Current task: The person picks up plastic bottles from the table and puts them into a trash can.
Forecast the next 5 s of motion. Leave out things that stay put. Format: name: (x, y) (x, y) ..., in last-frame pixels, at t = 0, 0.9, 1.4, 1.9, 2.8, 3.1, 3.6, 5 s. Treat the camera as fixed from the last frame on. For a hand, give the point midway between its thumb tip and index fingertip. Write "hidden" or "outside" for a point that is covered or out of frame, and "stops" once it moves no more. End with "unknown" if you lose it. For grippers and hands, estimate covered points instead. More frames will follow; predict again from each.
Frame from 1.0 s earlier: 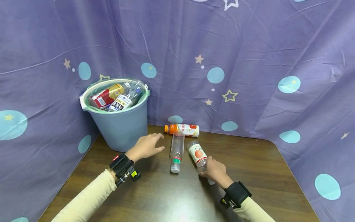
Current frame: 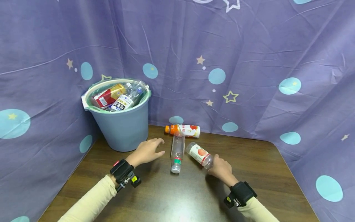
clear bottle with peach label: (204, 158) (206, 139) (196, 145) (190, 151) (186, 155) (183, 153) (167, 129) hidden
left hand: (167, 149) (178, 140) (189, 142) (194, 150) (189, 156) (185, 154) (166, 130) unknown
right hand: (216, 169) (223, 151) (215, 153) (209, 157) (203, 160) (204, 160) (210, 162) unknown

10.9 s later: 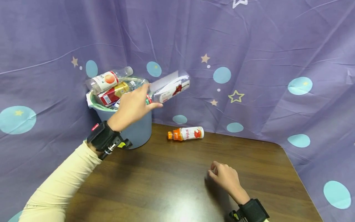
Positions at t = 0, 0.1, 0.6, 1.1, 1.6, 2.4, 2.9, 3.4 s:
clear square bottle with green neck band: (166, 89) (156, 80) (128, 76) (122, 83) (127, 89) (126, 90) (125, 90) hidden
left hand: (158, 97) (148, 88) (123, 80) (117, 90) (123, 95) (120, 100) (119, 101) unknown

